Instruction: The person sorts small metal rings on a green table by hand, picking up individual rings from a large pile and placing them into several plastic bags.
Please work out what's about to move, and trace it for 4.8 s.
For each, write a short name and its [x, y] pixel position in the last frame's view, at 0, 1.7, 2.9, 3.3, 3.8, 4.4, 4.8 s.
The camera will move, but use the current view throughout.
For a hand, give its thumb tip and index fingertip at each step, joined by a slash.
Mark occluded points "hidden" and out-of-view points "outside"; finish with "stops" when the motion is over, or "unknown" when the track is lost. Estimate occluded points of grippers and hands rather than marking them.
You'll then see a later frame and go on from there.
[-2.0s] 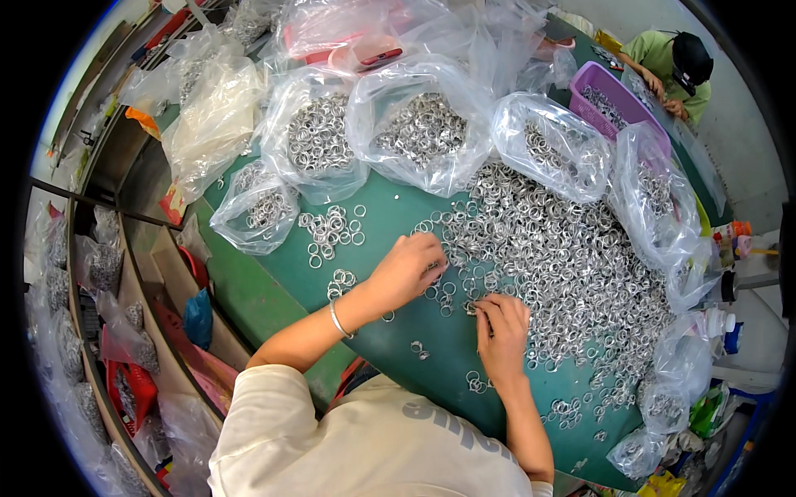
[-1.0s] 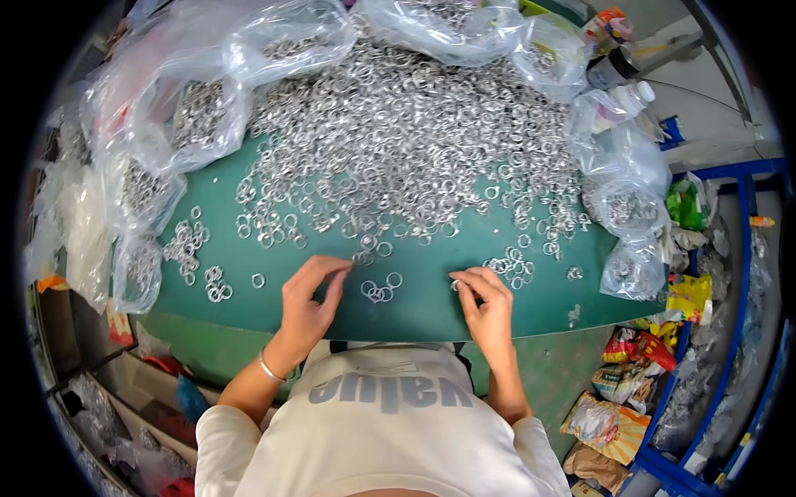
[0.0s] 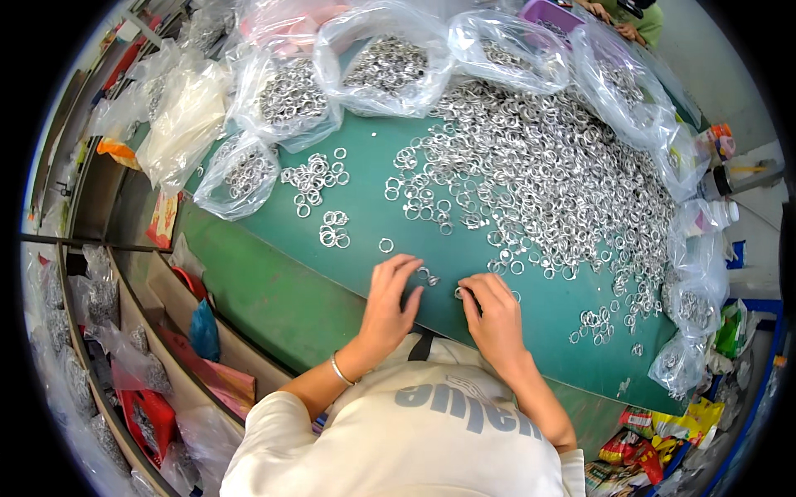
small bunch of silver rings: [427, 276] [445, 283] [584, 314] [678, 321] hidden hidden hidden
handful of silver rings: [595, 326] [595, 326] [595, 326] [595, 326] [595, 326] [567, 332] [551, 337]
left hand: [417, 290]/[421, 262] [426, 262]/[449, 268] [587, 292]/[588, 287] [609, 297]/[617, 287] [558, 326]/[584, 303] [528, 372]/[546, 364] [506, 362]/[514, 371]
right hand: [465, 293]/[464, 284] [434, 291]/[434, 274] [586, 296]/[576, 276] [681, 328]/[680, 315] [602, 339]/[610, 320] [548, 347]/[577, 307] [536, 347]/[555, 312]

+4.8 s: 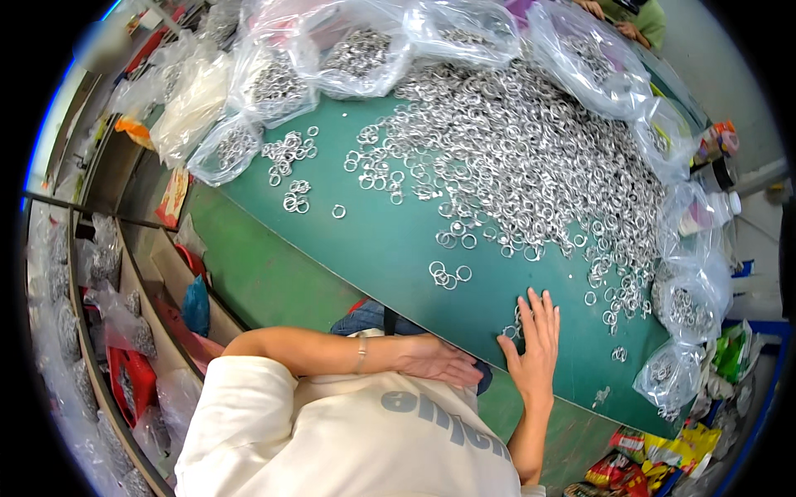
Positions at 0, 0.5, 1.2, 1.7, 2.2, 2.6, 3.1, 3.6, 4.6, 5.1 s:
handful of silver rings: [514, 327] [451, 355] [394, 336] [393, 249] [390, 240] [406, 234] [403, 233] [483, 255] [619, 380] [658, 389]
left hand: [468, 352]/[480, 366] [480, 342]/[491, 359] [426, 313]/[420, 340] [394, 220]/[433, 224] [403, 208]/[416, 219] [406, 199]/[447, 210] [410, 200]/[419, 216] [486, 226]/[507, 241] [486, 216]/[508, 212] [460, 217]/[480, 214]
right hand: [499, 337]/[520, 300] [447, 370]/[450, 356] [486, 328]/[480, 320] [491, 332]/[486, 323] [476, 306]/[471, 300] [475, 304]/[469, 297] [473, 299]/[467, 288] [457, 240]/[480, 228] [630, 388]/[635, 369] [670, 396]/[660, 382]

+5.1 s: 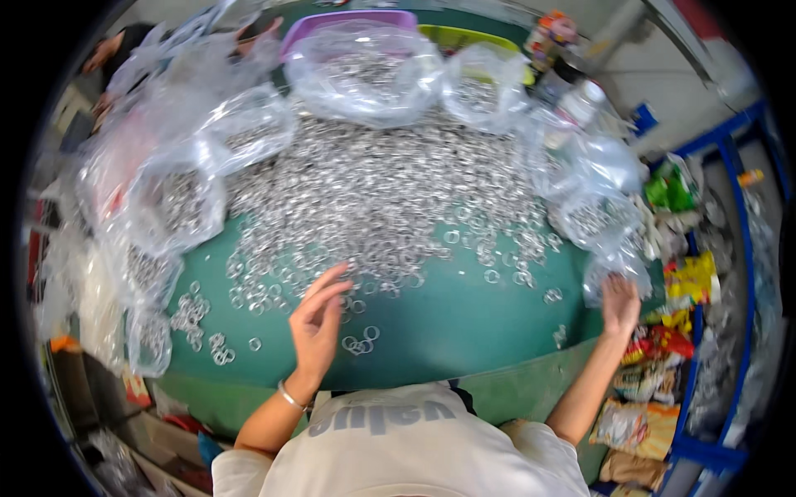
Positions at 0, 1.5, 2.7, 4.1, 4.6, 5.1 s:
bunch of silver rings: [220, 349] [220, 349] [220, 349] [243, 365] [281, 391] [318, 413]
left hand: [338, 298]/[351, 284] [367, 315]/[379, 306] [231, 348]/[222, 334] [248, 393]/[244, 388] [292, 382]/[307, 381] [324, 393]/[337, 404]
right hand: [633, 279]/[616, 272] [583, 268]/[586, 267] [286, 343]/[274, 329] [255, 375]/[232, 356] [306, 408]/[286, 404] [360, 358]/[348, 349]

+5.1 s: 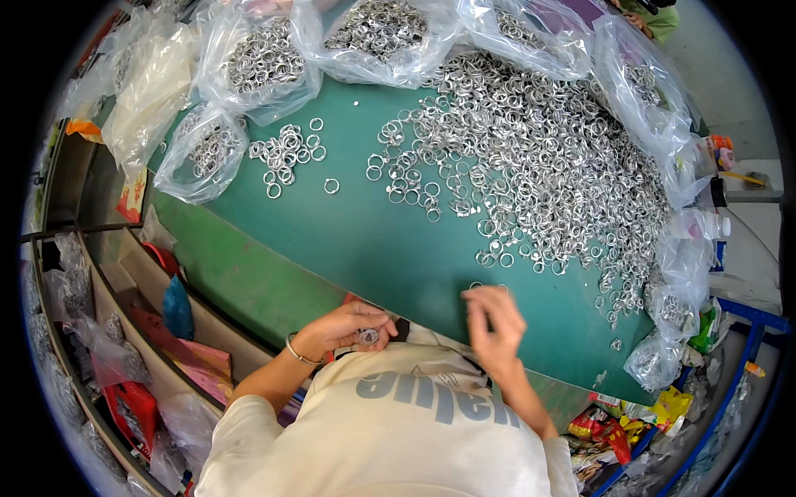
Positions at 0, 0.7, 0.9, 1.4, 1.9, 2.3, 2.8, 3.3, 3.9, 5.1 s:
bunch of silver rings: [368, 335] [415, 335] [413, 329] [372, 333] [390, 199] [448, 150] [506, 148] [434, 161] [288, 172] hidden
small cluster of silver rings: [476, 288] [470, 294] [413, 330] [372, 331] [389, 199] [445, 152] [499, 151] [431, 163] [288, 172] hidden
left hand: [382, 316]/[388, 333] [427, 317]/[445, 330] [418, 303]/[438, 317] [389, 301]/[388, 329] [395, 169]/[415, 171] [443, 125]/[461, 125] [515, 123]/[529, 129] [431, 130]/[451, 133] [274, 159]/[278, 147] [472, 319]/[481, 310]
right hand: [467, 307]/[468, 293] [448, 323]/[458, 290] [430, 353]/[421, 332] [504, 289]/[502, 276] [492, 285]/[489, 275] [501, 282]/[498, 274] [503, 279]/[499, 272] [506, 280]/[500, 273] [505, 279]/[500, 273] [476, 410]/[478, 401]

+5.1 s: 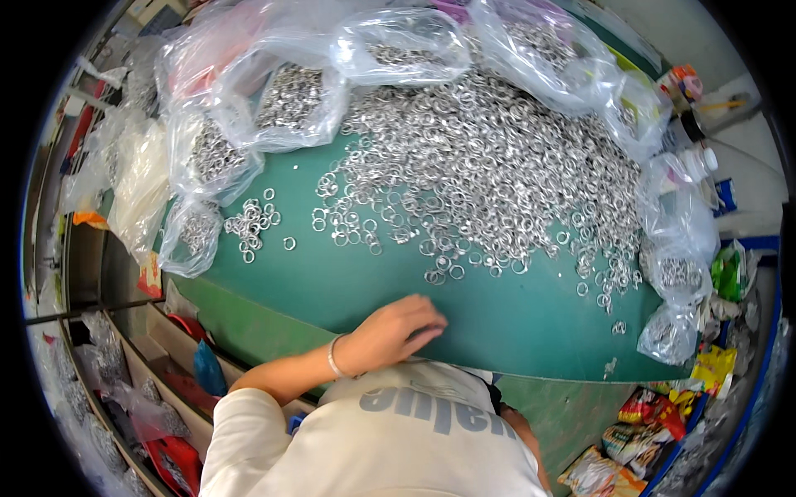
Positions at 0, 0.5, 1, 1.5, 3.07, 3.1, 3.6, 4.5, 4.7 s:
left hand: [435, 336]/[442, 326] [389, 371]/[388, 367] [352, 367]/[352, 363] [341, 381]/[337, 380] [453, 341]/[469, 330] [451, 343]/[467, 331] [445, 296]/[461, 279] [469, 261]/[493, 244] [441, 247]/[454, 225]
right hand: [497, 421]/[499, 412] [498, 411]/[500, 408] [508, 388]/[510, 384] [502, 381]/[502, 372] [485, 271]/[486, 258] [487, 271]/[489, 258] [468, 335]/[468, 322] [492, 289]/[497, 267] [506, 284]/[509, 269]

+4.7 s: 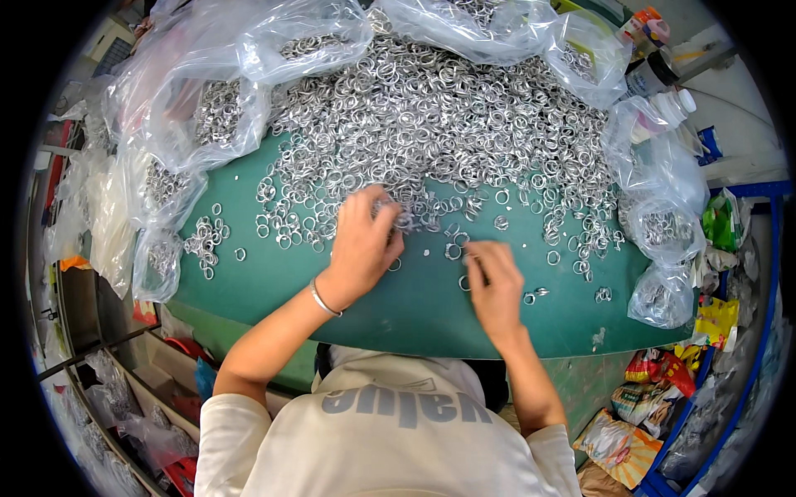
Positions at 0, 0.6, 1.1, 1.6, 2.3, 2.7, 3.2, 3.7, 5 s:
silver ring: hidden hidden hidden [429, 274] [423, 309] [418, 328] [418, 328] [418, 328] hidden
silver ring: hidden [491, 243] [478, 255] hidden hidden hidden hidden hidden hidden
left hand: [391, 233]/[397, 209] [328, 169]/[325, 138] [423, 239]/[433, 211] [424, 284]/[429, 262] [425, 312]/[425, 290] [414, 318]/[421, 298] [405, 245]/[418, 224] [409, 263]/[410, 243] [505, 315]/[527, 287]
right hand: [467, 263]/[467, 247] [497, 241]/[495, 235] [484, 258]/[486, 248] [467, 268]/[470, 252] [454, 294]/[457, 279] [455, 253]/[460, 230] [467, 248]/[465, 241] [474, 235]/[473, 223] [523, 307]/[534, 286]

